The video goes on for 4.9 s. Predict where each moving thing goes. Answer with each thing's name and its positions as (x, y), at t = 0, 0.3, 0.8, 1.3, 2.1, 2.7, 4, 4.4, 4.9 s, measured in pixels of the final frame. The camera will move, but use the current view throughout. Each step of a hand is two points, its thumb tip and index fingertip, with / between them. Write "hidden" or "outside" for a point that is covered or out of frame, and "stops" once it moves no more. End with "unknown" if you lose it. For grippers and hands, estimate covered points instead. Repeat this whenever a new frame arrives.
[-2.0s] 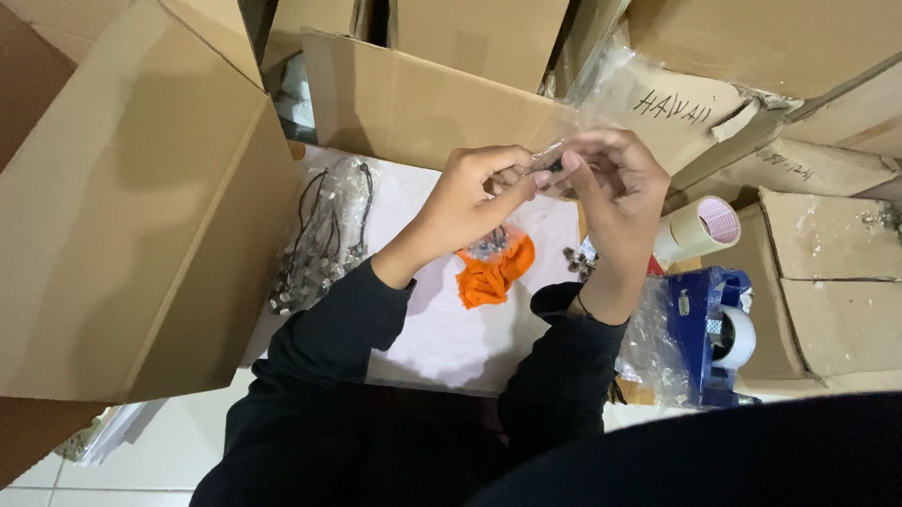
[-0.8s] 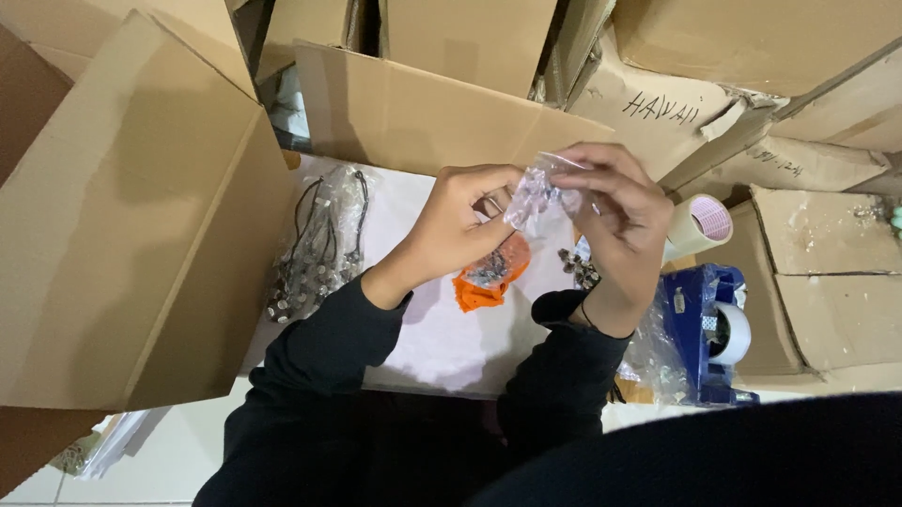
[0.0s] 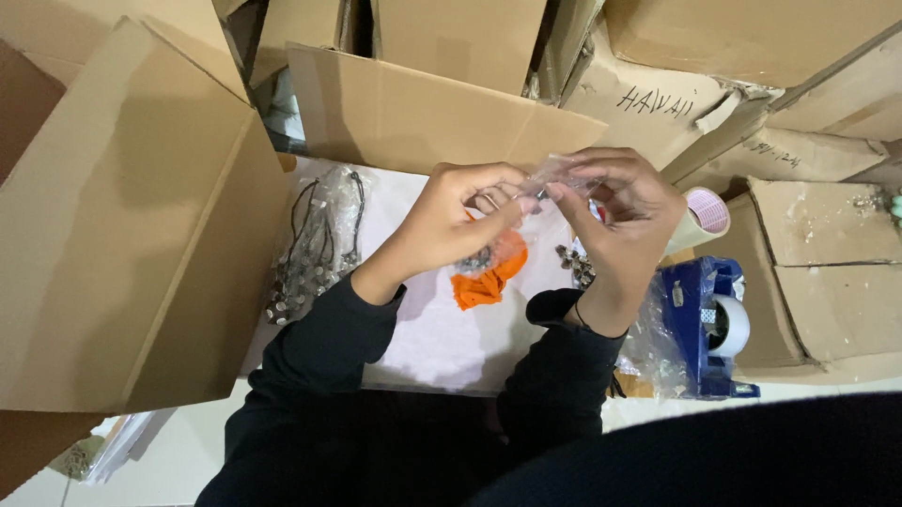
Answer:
clear plastic bag with black cord necklace: (516, 211) (520, 207) (519, 207) (512, 220) (522, 232) (489, 209) (449, 194) (436, 187) (463, 199)
left hand: (519, 210)/(536, 199) (519, 196)/(535, 186) (515, 189)/(545, 177) (508, 205)/(534, 170) (518, 201)/(522, 167) (476, 184)/(477, 142) (441, 165)/(427, 148) (422, 161)/(408, 152) (452, 170)/(452, 134)
right hand: (547, 183)/(575, 174) (578, 168)/(620, 145) (566, 171)/(577, 177) (546, 194)/(571, 165) (786, 433)/(779, 428) (754, 363)/(737, 375) (772, 403)/(789, 393) (765, 407)/(760, 415) (753, 402)/(744, 419)

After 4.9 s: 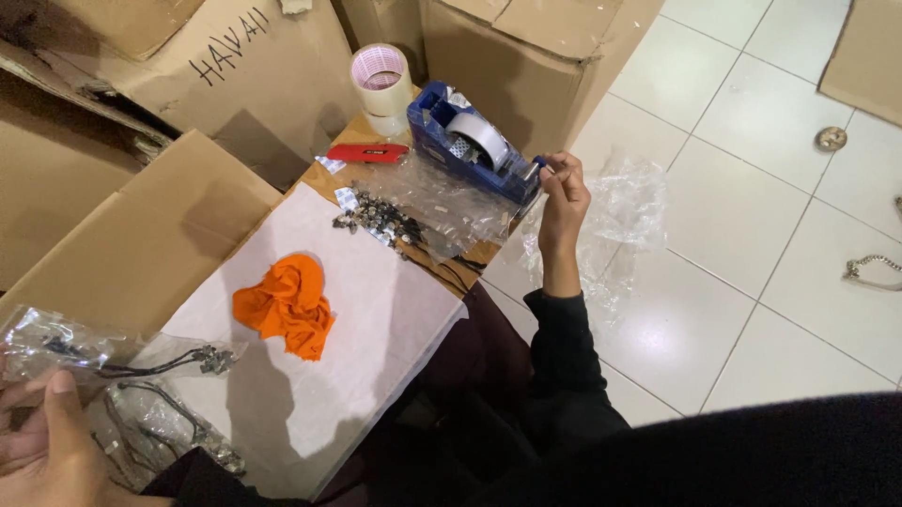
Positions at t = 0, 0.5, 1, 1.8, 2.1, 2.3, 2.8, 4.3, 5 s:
clear plastic bag with black cord necklace: (118, 362) (114, 365) (110, 369) (109, 372) (104, 374) (106, 375) (105, 375) (102, 378) (99, 381)
left hand: (60, 370)/(8, 358) (59, 380)/(40, 377) (48, 385)/(31, 385) (46, 392)/(52, 382) (38, 399)/(47, 387) (39, 403)/(55, 380) (42, 401)/(45, 394) (31, 405)/(46, 386) (25, 410)/(36, 388)
right hand: (544, 170)/(550, 191) (549, 168)/(554, 187) (545, 171)/(550, 192) (543, 171)/(538, 172) (542, 169)/(537, 159) (540, 170)/(540, 182) (543, 171)/(536, 159) (541, 171)/(541, 180) (539, 171)/(536, 161)

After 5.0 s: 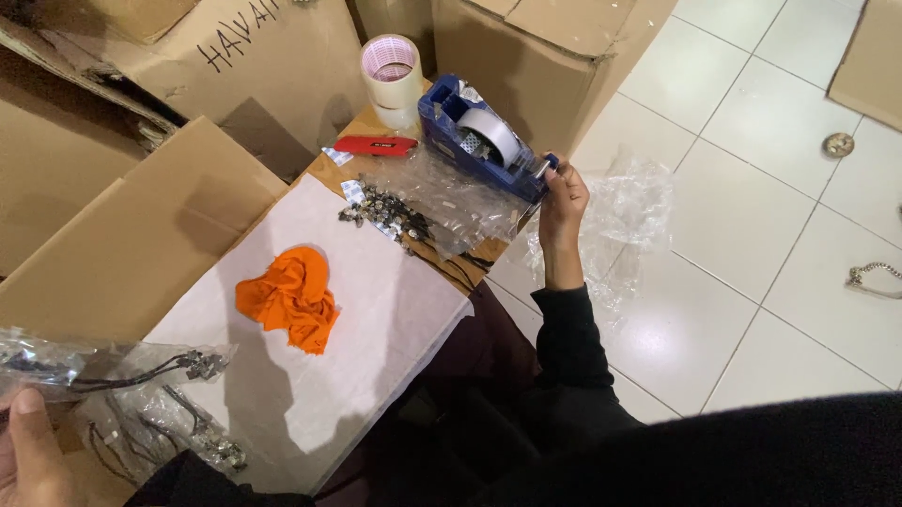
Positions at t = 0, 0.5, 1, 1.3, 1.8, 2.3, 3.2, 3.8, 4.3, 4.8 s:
clear plastic bag with black cord necklace: (99, 375) (97, 375) (99, 378) (95, 381) (98, 379) (94, 383) (95, 385) (95, 386) (64, 401) (86, 349)
left hand: (23, 403)/(34, 380) (27, 404)/(32, 385) (25, 408)/(36, 384) (27, 411)/(31, 387) (25, 412)/(32, 392) (22, 412)/(31, 391) (9, 430)/(26, 394) (21, 422)/(23, 407) outside/(1, 418) (43, 355)/outside
right hand: (549, 171)/(546, 160) (556, 172)/(548, 157) (552, 173)/(548, 161) (549, 172)/(552, 183) (551, 172)/(548, 157) (550, 172)/(549, 155) (549, 177)/(548, 158) (546, 175)/(548, 160) (575, 176)/(577, 172) (114, 360)/(140, 334)

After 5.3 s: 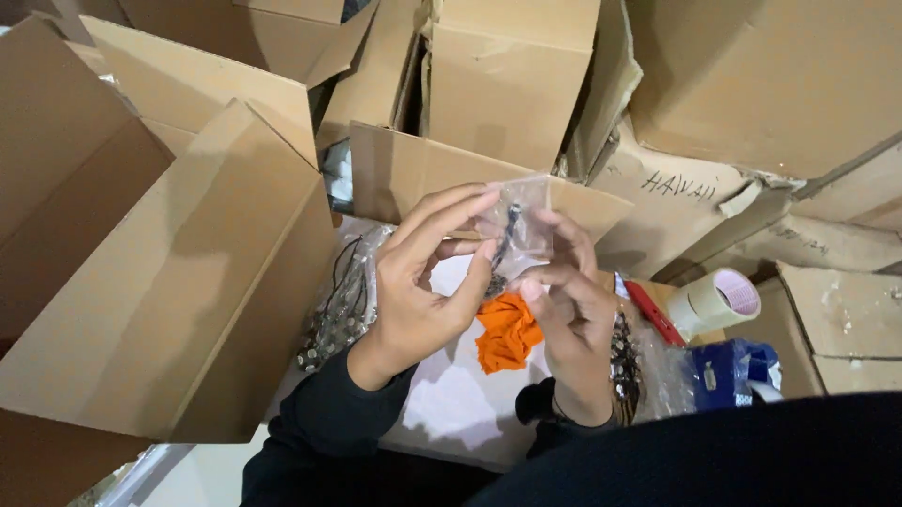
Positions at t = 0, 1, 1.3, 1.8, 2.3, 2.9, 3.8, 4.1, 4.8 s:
clear plastic bag with black cord necklace: (510, 237) (494, 242) (492, 247) (474, 220) (459, 249) (375, 276) (372, 314) (403, 303) (403, 303)
left hand: (490, 241)/(494, 193) (473, 252)/(475, 214) (497, 259)/(477, 219) (462, 208)/(450, 171) (468, 232)/(458, 180) (386, 357)/(385, 315) (407, 366)/(370, 329) (497, 362)/(472, 307) (570, 416)/(571, 363)
right hand: (532, 283)/(516, 287) (495, 262)/(496, 273) (493, 256)/(501, 272) (473, 215)/(490, 238) (469, 237)/(476, 234) (406, 268)/(401, 215) (821, 410)/(824, 402) (726, 406)/(731, 405) (652, 392)/(651, 387)

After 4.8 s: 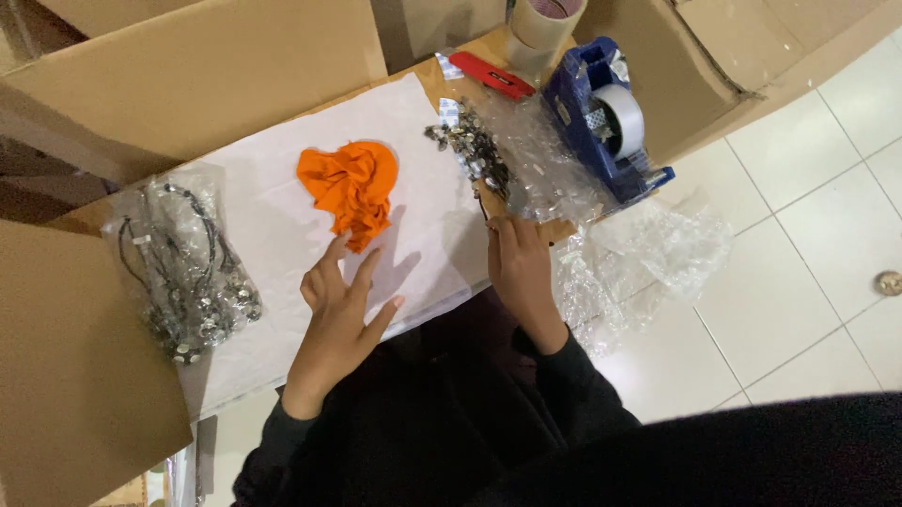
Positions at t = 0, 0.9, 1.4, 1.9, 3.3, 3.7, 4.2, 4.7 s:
black cord necklace with metal beads: (481, 197) (353, 212) (276, 164) (276, 177) (293, 199) (282, 189) (293, 196) (294, 208)
left hand: (400, 302)/(381, 251) (373, 249)/(337, 211) (269, 196)/(276, 158) (249, 171)/(266, 137) (225, 151)/(223, 142) (236, 158)/(235, 148) (229, 157)/(238, 147) (245, 177)/(246, 170)
right hand: (493, 230)/(488, 227) (373, 175)/(372, 160) (278, 161)/(268, 125) (277, 147)/(275, 141) (290, 129)/(292, 136) (280, 123)/(276, 126) (277, 137)/(275, 128) (281, 159)/(284, 145)

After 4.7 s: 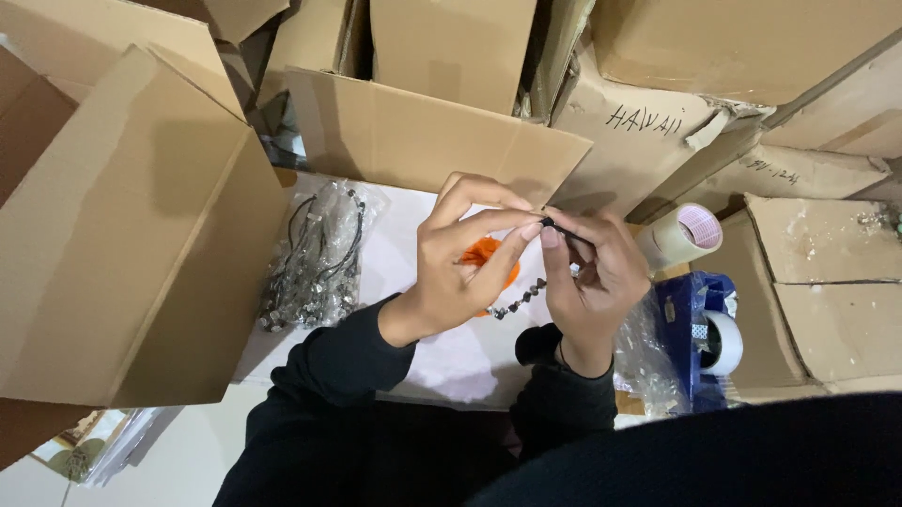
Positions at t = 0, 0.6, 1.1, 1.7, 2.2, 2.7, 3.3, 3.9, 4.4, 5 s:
black cord necklace with metal beads: (540, 265) (547, 265) (535, 250) (542, 244) (543, 249) (543, 248) (542, 252) (543, 254) (536, 266) (533, 259)
left hand: (529, 226)/(537, 223) (537, 230)/(543, 227) (521, 217)/(528, 214) (533, 211)/(535, 208) (531, 202)/(533, 202) (540, 209)/(546, 202) (537, 225)/(545, 225) (533, 212)/(545, 210) (533, 215)/(543, 215) (523, 210)/(541, 209)
right hand: (548, 226)/(553, 217) (551, 228)/(557, 219) (545, 213)/(538, 195) (552, 200)/(542, 187) (556, 193)/(540, 186) (553, 200)/(539, 202) (541, 227)/(535, 219) (545, 221)/(532, 214) (538, 222)/(535, 208) (541, 204)/(546, 195)

